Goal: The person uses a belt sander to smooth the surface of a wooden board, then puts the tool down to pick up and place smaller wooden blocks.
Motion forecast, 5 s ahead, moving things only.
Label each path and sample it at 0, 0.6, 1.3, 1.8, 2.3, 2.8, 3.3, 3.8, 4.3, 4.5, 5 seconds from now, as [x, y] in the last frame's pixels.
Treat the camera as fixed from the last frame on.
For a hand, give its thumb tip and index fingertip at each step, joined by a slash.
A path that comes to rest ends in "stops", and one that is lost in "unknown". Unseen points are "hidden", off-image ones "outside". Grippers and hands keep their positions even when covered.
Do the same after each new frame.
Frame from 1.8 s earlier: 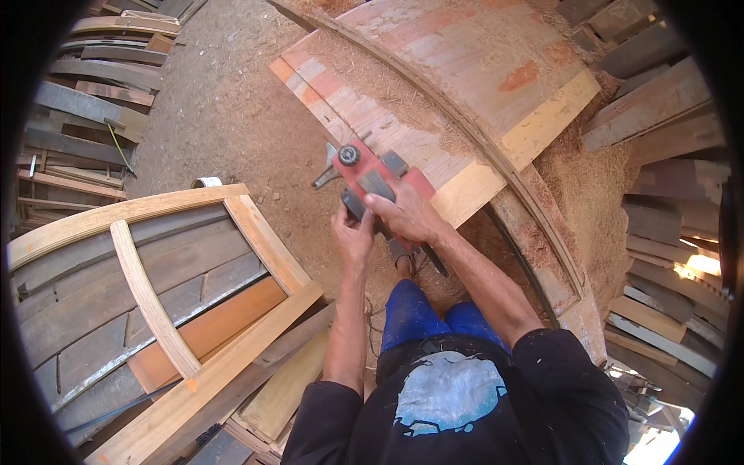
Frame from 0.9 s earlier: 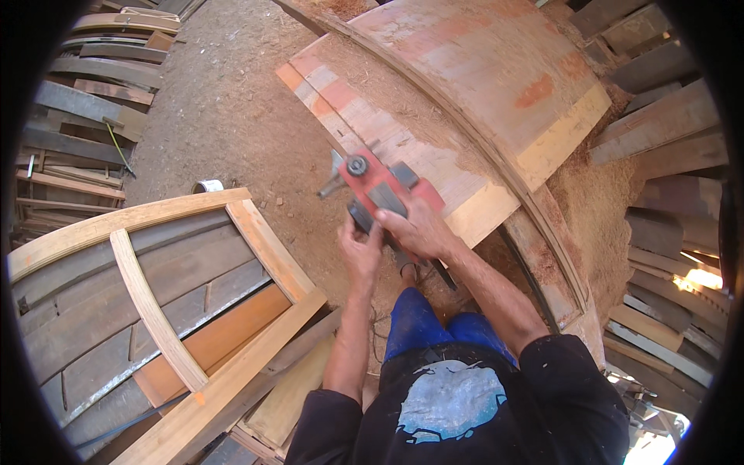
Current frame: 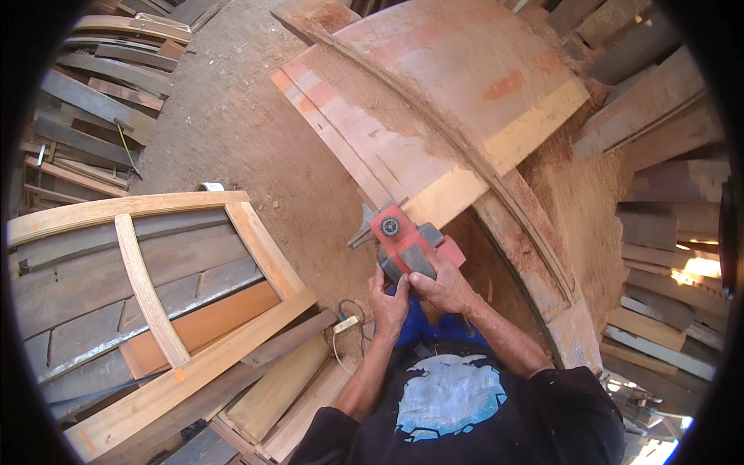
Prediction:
red electric planer/sander: [409, 245] [329, 145] [398, 234] [376, 205] [310, 120] [275, 125] [363, 251] [465, 292] [475, 280] hidden hidden
left hand: [407, 277]/[385, 259] [320, 166]/[318, 161] [397, 265]/[378, 249] [374, 238]/[356, 223] [304, 144]/[302, 138] [221, 133]/[212, 136] [343, 159]/[335, 158] [365, 180]/[359, 187] [353, 190]/[355, 187] [345, 189]/[348, 182] [350, 186]/[354, 181]
right hand: [411, 279]/[412, 263] [315, 152]/[332, 152] [404, 262]/[404, 250] [372, 226]/[380, 219] [297, 125]/[313, 137] [253, 149]/[273, 148] [336, 277]/[351, 271] [448, 298]/[457, 284] [472, 272]/[482, 272] [468, 273]/[477, 275] [455, 283]/[460, 285]

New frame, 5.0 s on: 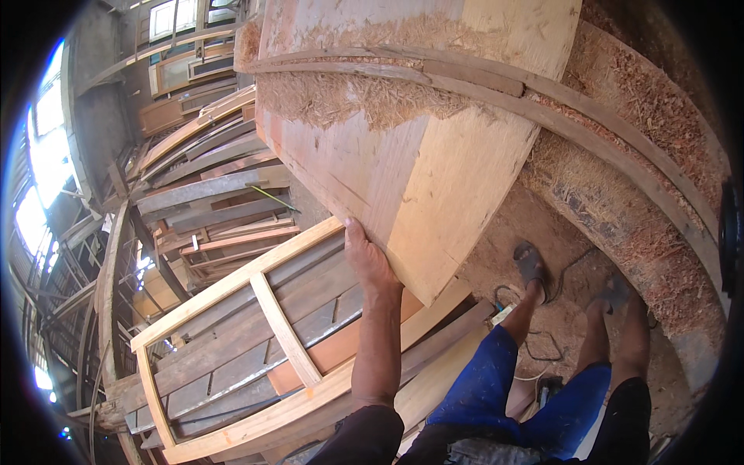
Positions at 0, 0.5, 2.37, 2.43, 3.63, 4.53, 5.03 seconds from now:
small grooved wooden block: hidden hidden [365, 440] [365, 440] hidden hidden [313, 442]
left hand: [346, 219]/[366, 198] [361, 209]/[379, 199] [387, 419]/[388, 427] [384, 415]/[383, 424] [397, 418]/[382, 422] [367, 442]/[362, 441] [334, 409]/[338, 387]
right hand: [623, 246]/[631, 246] [627, 275]/[631, 274] [565, 278]/[568, 277] [564, 276]/[567, 276] [480, 305]/[499, 288] [453, 323]/[467, 314] [351, 441]/[370, 413]

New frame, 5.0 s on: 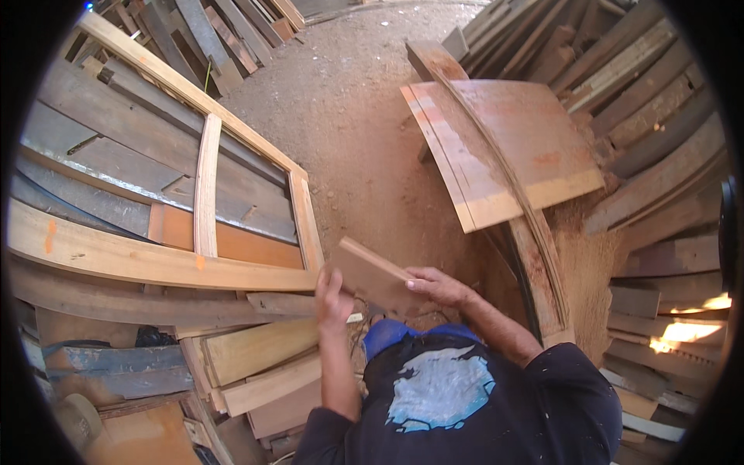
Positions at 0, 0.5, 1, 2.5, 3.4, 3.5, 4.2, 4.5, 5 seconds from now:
small grooved wooden block: [374, 277] [456, 258] [429, 223] [404, 136] [390, 104] [389, 104] [431, 195] [449, 252] [417, 152]
long thin wooden strip: [505, 166] [505, 166] [495, 159] [489, 153] [486, 145] [485, 145] [492, 148] [490, 149] [485, 141]
left hand: [334, 274]/[337, 258] [405, 249]/[426, 245] [426, 229]/[416, 224] [398, 131]/[394, 136] [386, 105]/[382, 111] [385, 102]/[382, 107] [429, 193]/[419, 191] [450, 251]/[436, 248] [416, 160]/[411, 167]
right hand: [401, 288]/[391, 281] [459, 295]/[455, 273] [488, 167]/[496, 159] [486, 175]/[499, 163] [486, 175]/[499, 163] [486, 175]/[499, 163] [484, 166]/[497, 157] [483, 163]/[497, 157] [487, 169]/[500, 160]

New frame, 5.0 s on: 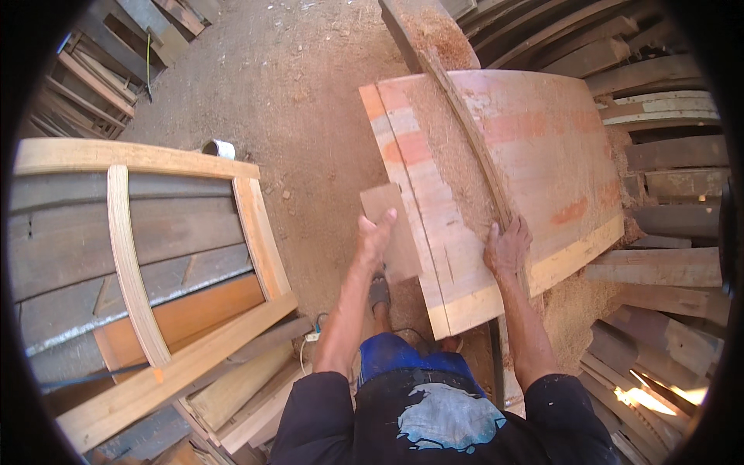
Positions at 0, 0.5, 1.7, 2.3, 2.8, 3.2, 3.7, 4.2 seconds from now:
small grooved wooden block: [391, 232] [355, 133] [383, 345] [314, 385] [229, 413] [193, 405] hidden hidden
long thin wooden strip: [506, 219] hidden [502, 292] stops
left hand: [393, 211]/[386, 211] [357, 105]/[355, 108] [377, 334]/[376, 326] [297, 384]/[304, 372] [230, 426]/[230, 418] [195, 412]/[195, 403] [265, 372]/[269, 377] [338, 333]/[333, 329]

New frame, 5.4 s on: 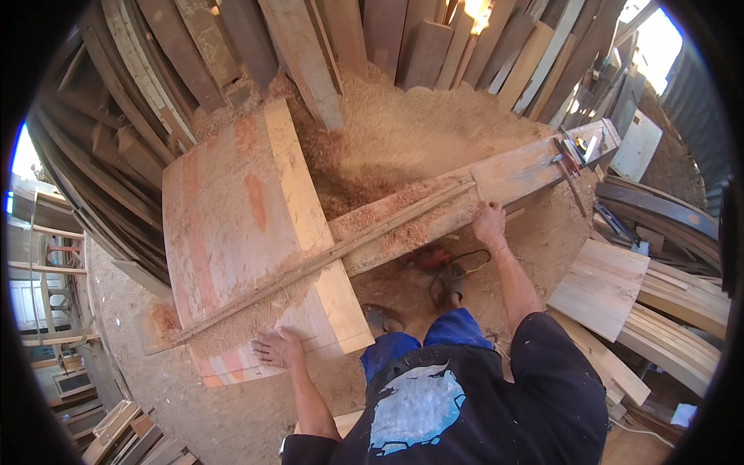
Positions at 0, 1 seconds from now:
long thin wooden strip: [320, 262] [346, 246]
left hand: [279, 329]/[255, 336] [384, 256]/[361, 223]
right hand: [476, 214]/[479, 206] [414, 231]/[411, 205]

